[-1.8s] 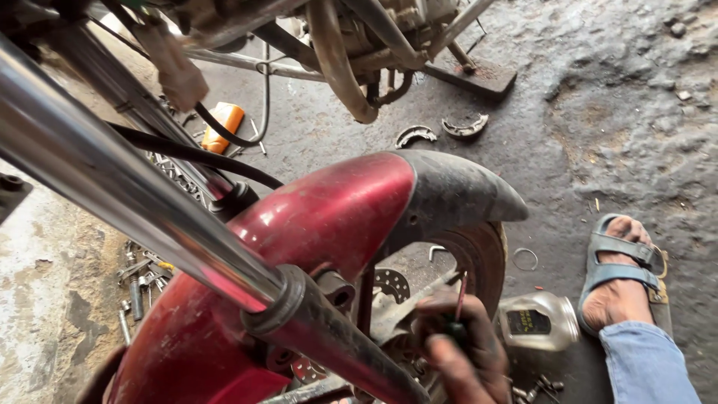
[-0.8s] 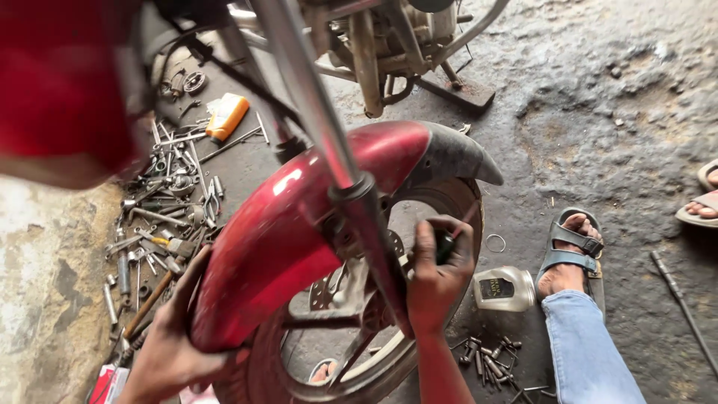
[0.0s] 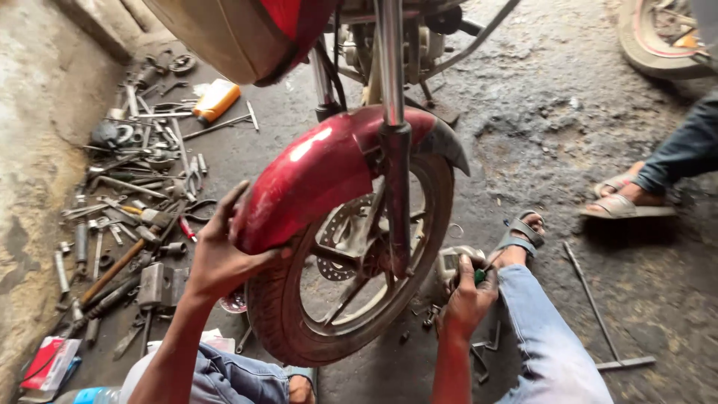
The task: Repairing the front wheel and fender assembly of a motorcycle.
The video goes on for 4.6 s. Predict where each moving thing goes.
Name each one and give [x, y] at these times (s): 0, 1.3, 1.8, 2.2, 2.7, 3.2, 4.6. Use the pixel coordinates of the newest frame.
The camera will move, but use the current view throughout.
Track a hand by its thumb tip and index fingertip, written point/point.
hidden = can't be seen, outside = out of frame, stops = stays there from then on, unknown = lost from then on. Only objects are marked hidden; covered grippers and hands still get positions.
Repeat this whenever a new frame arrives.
green-handled screwdriver: [484, 270] [499, 259] [533, 277] [574, 300] [605, 291] [606, 289] [618, 297]
red front fender: [325, 168] [352, 195] [446, 187] [453, 182] [479, 181] [475, 176] [494, 178]
motorcycle front wheel: [359, 256] [358, 307] [411, 269] [397, 259] [414, 262] [415, 260] [425, 253]
left hand: [287, 256]/[249, 184] [288, 305]/[312, 251] [427, 376]/[442, 271] [469, 372]/[482, 265] [454, 283]/[458, 249] [476, 224]/[475, 197] [496, 233]/[503, 217]
right hand: [465, 257]/[467, 260] [484, 253]/[481, 257] [569, 303]/[549, 266] [521, 316]/[578, 254] [546, 317]/[598, 273] [551, 310]/[600, 272] [559, 309]/[616, 271]

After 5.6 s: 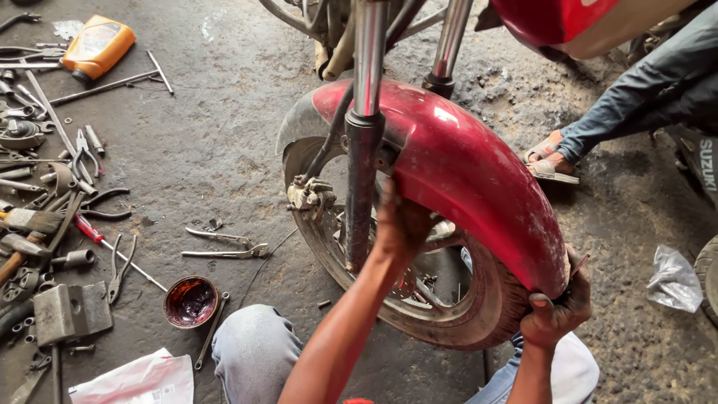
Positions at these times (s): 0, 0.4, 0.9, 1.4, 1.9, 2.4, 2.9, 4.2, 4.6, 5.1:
green-handled screwdriver: [573, 275] [583, 272] [592, 270] [595, 273] [570, 322] [363, 364] [354, 377] stops
red front fender: [471, 168] [477, 174] [481, 169] [482, 168] [462, 175] [474, 229] stops
motorcycle front wheel: [398, 247] [409, 254] [409, 255] [410, 255] [406, 254] [377, 225] stops
left hand: [397, 184]/[435, 169] [412, 180]/[428, 157] [417, 184]/[430, 163] [417, 185]/[430, 162] [403, 177]/[425, 153] [354, 177]/[372, 186] [214, 206]/[226, 206] outside outside outside
right hand: [539, 298]/[568, 250] [542, 299]/[572, 250] [542, 290]/[576, 254] [544, 293]/[578, 255] [533, 317]/[545, 283] [363, 374]/[367, 368] [382, 365]/[390, 360] [328, 333]/[334, 317] [355, 354]/[359, 340] [414, 369]/[424, 357]

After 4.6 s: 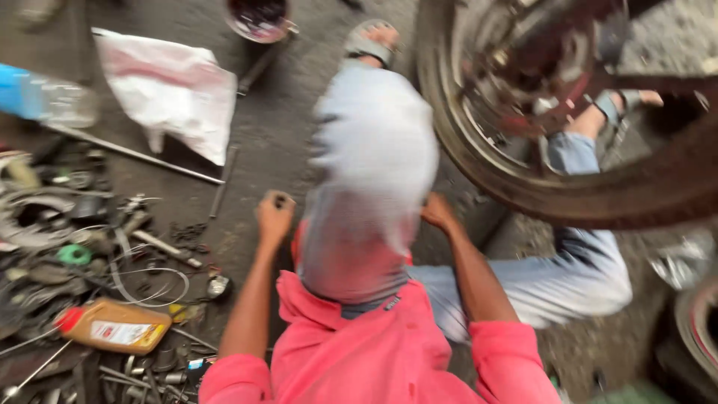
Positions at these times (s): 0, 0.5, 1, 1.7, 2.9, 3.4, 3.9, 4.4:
green-handled screwdriver: [399, 228] [399, 228] [399, 228] [390, 228] hidden [382, 237] stops
red front fender: outside outside outside outside [651, 84] [653, 48] [656, 14] outside
motorcycle front wheel: [550, 73] [550, 73] [550, 73] [475, 70] [492, 191] [499, 164] [505, 136] [553, 160]
silver Allen key: hidden hidden hidden hidden hidden [499, 29] [603, 119] outside
left hand: [291, 200]/[288, 198] [232, 174]/[245, 170] [236, 89]/[254, 87] [366, 113]/[391, 107] [482, 336]/[482, 272] unknown
right hand: [406, 209]/[414, 198] [473, 263]/[486, 257] [504, 251]/[521, 235] [433, 259]/[437, 242] [513, 142]/[506, 137] [501, 47]/[513, 30] [588, 130]/[576, 126] outside/[683, 382]

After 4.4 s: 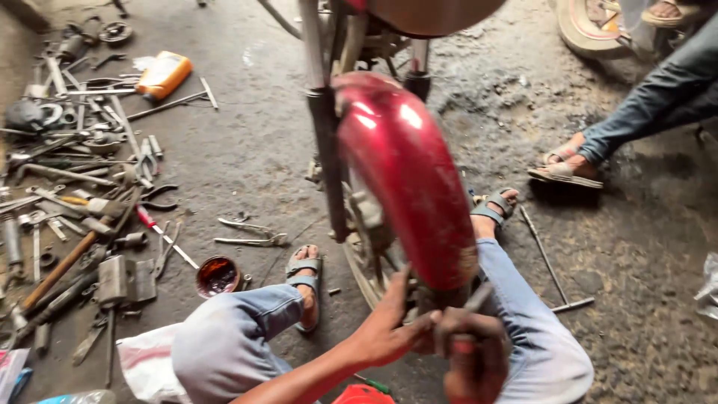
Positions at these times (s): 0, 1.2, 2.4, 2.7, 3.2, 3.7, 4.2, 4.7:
red front fender: [409, 168] [432, 158] stops
left hand: [433, 315]/[416, 259] [334, 164]/[332, 148] [320, 158]/[313, 159] [322, 155]/[315, 154] [320, 167]/[315, 155] [322, 162]/[311, 155] [324, 164]/[320, 159] [321, 166]/[322, 159]
right hand: [478, 341]/[468, 326] [317, 188]/[324, 172] [337, 197]/[327, 191] [342, 200]/[331, 199] [327, 199]/[323, 205] [332, 201]/[331, 214] [332, 197]/[333, 213] [332, 200]/[329, 208]

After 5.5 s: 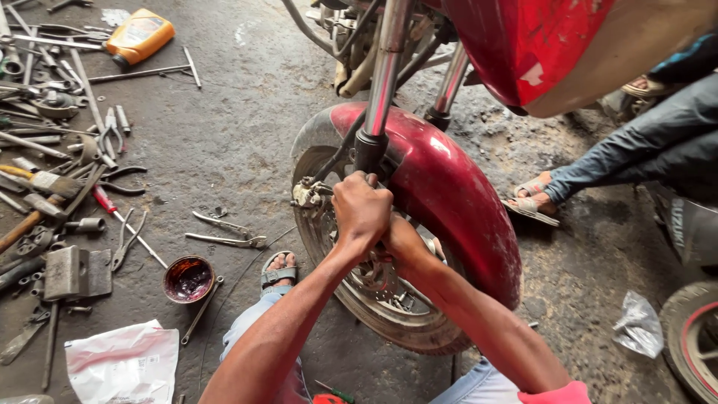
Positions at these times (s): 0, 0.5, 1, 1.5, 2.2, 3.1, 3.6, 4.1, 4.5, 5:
silver Allen key: hidden hidden [373, 190] [374, 193] [355, 154] [361, 155] [364, 155] [368, 159] [364, 155] [347, 143]
left hand: [375, 186]/[372, 183] [375, 184]/[373, 186] [373, 197]/[372, 198] [377, 191]/[375, 193] [334, 168]/[336, 161] [338, 167]/[340, 156] [342, 176]/[342, 160] [349, 164]/[347, 160] [354, 153]/[344, 157] [347, 145]/[347, 153]
right hand: [373, 220]/[371, 228] [373, 224]/[376, 233] [374, 209]/[357, 214] [375, 222]/[365, 242] [339, 195]/[334, 186] [356, 210]/[359, 202] [357, 215]/[363, 209] [349, 205]/[355, 202] [348, 201]/[350, 205] [402, 192]/[391, 180]

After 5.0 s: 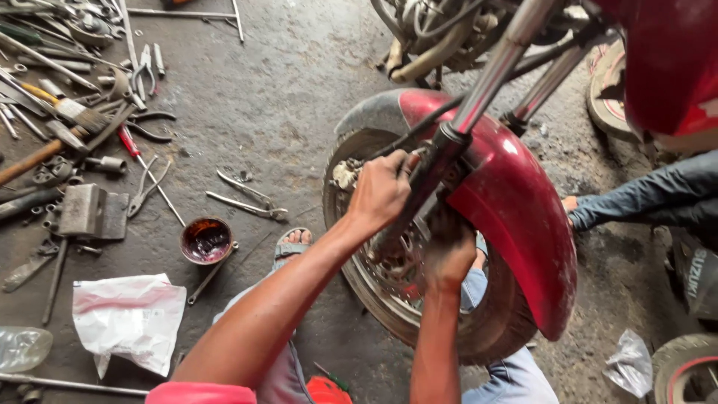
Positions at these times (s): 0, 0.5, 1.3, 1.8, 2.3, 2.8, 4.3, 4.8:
left hand: [416, 158]/[411, 164] [412, 152]/[406, 160] [411, 153]/[406, 160] [405, 154]/[406, 153] [405, 183]/[410, 158] [399, 178]/[415, 158] [394, 357]/[390, 342] [410, 385]/[405, 371]
right hand: [457, 214]/[445, 198] [473, 179]/[441, 155] [454, 182]/[436, 161] [444, 185]/[431, 165] [459, 187]/[437, 164] [448, 218]/[453, 205] unknown

